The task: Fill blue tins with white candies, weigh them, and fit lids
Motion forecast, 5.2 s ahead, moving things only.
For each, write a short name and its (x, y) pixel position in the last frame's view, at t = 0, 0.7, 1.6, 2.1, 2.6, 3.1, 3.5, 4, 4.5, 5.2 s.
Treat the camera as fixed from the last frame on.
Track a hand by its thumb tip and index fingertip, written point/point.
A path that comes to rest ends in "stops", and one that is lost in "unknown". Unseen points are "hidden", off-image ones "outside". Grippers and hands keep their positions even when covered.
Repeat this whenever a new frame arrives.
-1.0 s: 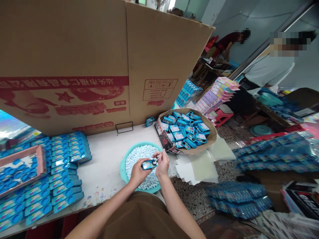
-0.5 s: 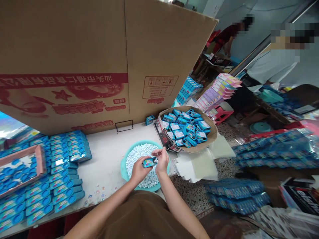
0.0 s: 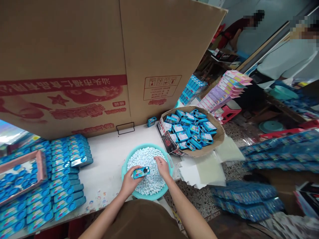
blue candy tin: (141, 173) (139, 166) (144, 169) (146, 170) (147, 169) (146, 167) (147, 167) (140, 169) stops
left hand: (143, 176)/(141, 168) (142, 169)/(139, 163) (146, 174)/(146, 165) (146, 173)/(149, 165) (148, 172)/(149, 164) (147, 171)/(148, 162) (148, 172)/(147, 163) (139, 171)/(140, 164) (141, 171)/(139, 163) (142, 172)/(142, 165)
right hand: (157, 156)/(154, 157) (147, 160)/(147, 163) (162, 152)/(156, 158) (161, 153)/(156, 160) (162, 153)/(156, 160) (162, 152)/(154, 157) (162, 154)/(153, 159) (161, 162)/(157, 164) (143, 172)/(147, 170) (164, 155)/(160, 161)

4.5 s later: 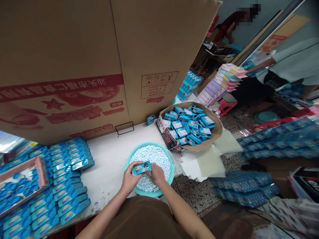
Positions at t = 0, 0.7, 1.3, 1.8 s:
blue candy tin: (142, 168) (144, 168) (147, 171) (148, 171)
left hand: (144, 170)/(141, 163) (145, 171)/(145, 164) (147, 174)/(150, 165) (149, 174)/(150, 165)
right hand: (146, 171)/(149, 168) (165, 152)/(162, 158) (164, 152)/(157, 157) (165, 152)/(157, 158)

